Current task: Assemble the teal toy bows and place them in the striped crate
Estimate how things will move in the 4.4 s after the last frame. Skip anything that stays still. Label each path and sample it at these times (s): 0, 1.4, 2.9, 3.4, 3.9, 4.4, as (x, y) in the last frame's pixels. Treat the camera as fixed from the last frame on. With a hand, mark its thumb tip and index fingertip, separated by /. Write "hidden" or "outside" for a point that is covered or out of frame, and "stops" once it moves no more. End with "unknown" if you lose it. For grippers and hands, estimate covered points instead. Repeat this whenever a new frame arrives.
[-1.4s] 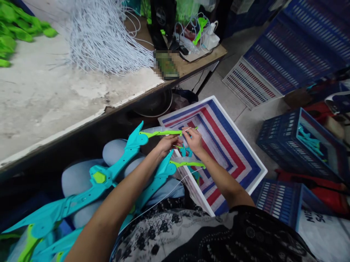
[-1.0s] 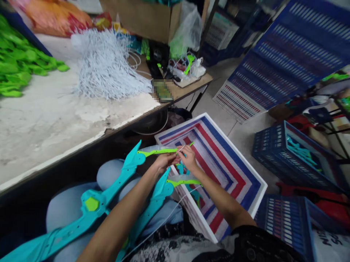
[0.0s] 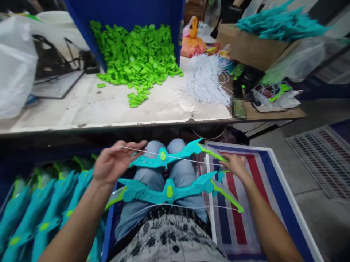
teal toy bow with green tips: (163, 156) (169, 157) (158, 164) (157, 167) (140, 159) (136, 167)
white bow string: (164, 155) (142, 172) (136, 172) (98, 158) (84, 162) (78, 167)
left hand: (124, 149)/(122, 153) (83, 162)/(88, 163) (77, 160)/(82, 157) (83, 171)/(83, 169) (75, 164)/(79, 169) (59, 180)/(70, 174)
right hand: (220, 160)/(220, 155) (152, 163)/(146, 156) (109, 155)/(103, 149) (79, 157)/(84, 156) (75, 185)/(76, 183) (62, 181)/(64, 178)

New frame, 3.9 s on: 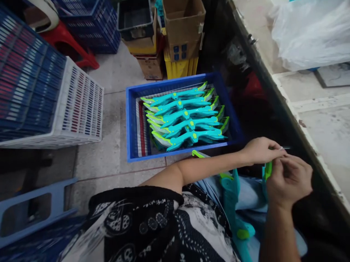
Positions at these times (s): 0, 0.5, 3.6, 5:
teal toy bow with green tips: (266, 186) (260, 185) (299, 256) (299, 256)
teal toy bow with green tips: (242, 233) (242, 233) (242, 233) (222, 217)
white bow string: (281, 151) (288, 156) outside outside
white bow string: outside outside outside (227, 253)
left hand: (291, 152)/(285, 156) (293, 158)/(291, 158) (224, 185)/(222, 184) (262, 254)/(248, 239)
right hand: (272, 160)/(274, 160) (288, 158)/(288, 157) outside (234, 195)/(232, 175)

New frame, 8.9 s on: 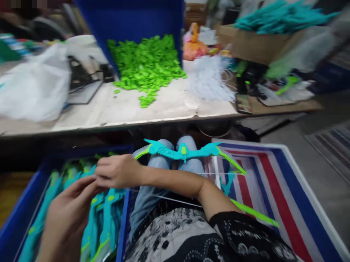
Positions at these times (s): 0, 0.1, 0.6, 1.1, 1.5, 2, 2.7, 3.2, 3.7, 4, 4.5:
teal toy bow with green tips: (183, 195) (172, 195) (155, 206) (174, 190) (182, 190) (179, 190) outside hidden outside outside hidden
white bow string: (172, 199) (166, 200) (145, 213) (167, 182) (181, 175) (175, 155) outside (19, 211) (63, 201) (21, 242) outside
left hand: (105, 178)/(104, 178) (104, 180)/(103, 179) (98, 187)/(104, 186) (120, 167)/(117, 162) (140, 185)/(137, 171) (135, 199)/(141, 183) outside unknown
right hand: (91, 180)/(99, 178) (93, 179)/(101, 179) (101, 178)/(103, 182) (206, 198)/(198, 179) (210, 187)/(206, 178) (228, 213)/(219, 183) (120, 147)/(120, 132) (64, 148)/(67, 126) (62, 157)/(77, 126) (75, 168)/(86, 145) (22, 192)/(19, 163)

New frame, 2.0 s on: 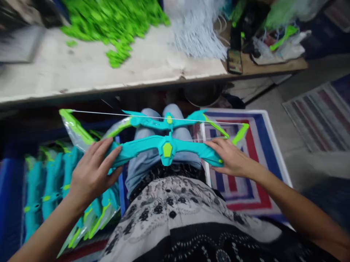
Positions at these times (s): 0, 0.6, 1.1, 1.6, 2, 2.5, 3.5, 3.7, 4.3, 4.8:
teal toy bow with green tips: (169, 120) (169, 120) (169, 120) (169, 120) (169, 120) (169, 120) (169, 120) (171, 120) (170, 129) (157, 120)
teal toy bow with green tips: (167, 150) hidden hidden outside hidden hidden outside outside hidden hidden
white bow string: (189, 134) (189, 134) (189, 134) (189, 134) (189, 134) (189, 134) (189, 134) (189, 134) (166, 153) (160, 129)
white bow string: (161, 119) hidden outside (29, 169) outside outside hidden hidden hidden hidden
right hand: (213, 166)/(207, 143) (72, 88)/(63, 64) outside outside (25, 129)/(35, 104) outside (145, 124)/(146, 119) (178, 120)/(180, 116) (198, 127)/(194, 117) (204, 117)/(207, 106)

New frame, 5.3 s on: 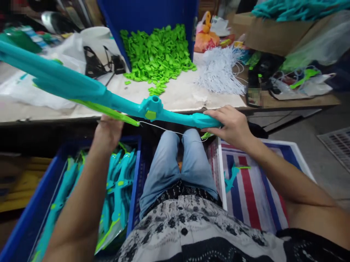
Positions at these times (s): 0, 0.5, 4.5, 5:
teal toy bow with green tips: hidden hidden (266, 169) (274, 106)
teal toy bow with green tips: hidden hidden (278, 161) (227, 97)
left hand: (83, 112)/(117, 100) (37, 132)/(89, 118) (238, 135)/(232, 134) (221, 119)/(217, 113)
right hand: (202, 128)/(203, 113) (152, 127)/(149, 106) (265, 160)/(270, 164) (319, 55)/(313, 51)

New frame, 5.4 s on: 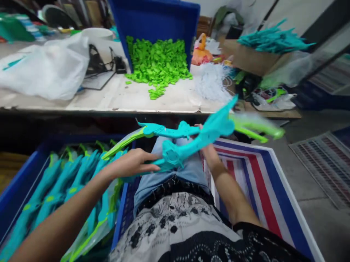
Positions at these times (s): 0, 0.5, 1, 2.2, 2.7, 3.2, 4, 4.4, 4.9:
teal toy bow with green tips: (201, 131) (170, 146) (168, 143) (176, 136) (174, 136) (174, 136) (173, 136) (176, 134) (177, 135)
teal toy bow with green tips: (172, 155) (176, 168) stops
small green plastic cap: hidden hidden hidden (180, 107) (175, 134) (176, 137) (175, 135) hidden hidden
small green plastic cap: hidden hidden hidden hidden hidden hidden (162, 89) (178, 101) (179, 102)
left hand: (159, 168)/(157, 163) (172, 152)/(169, 145) (174, 140)/(172, 134) (173, 135)/(173, 129) (174, 129)/(176, 130) (176, 132)/(174, 130) (174, 139)/(174, 131) (174, 137)/(173, 136) (177, 133)/(177, 134)

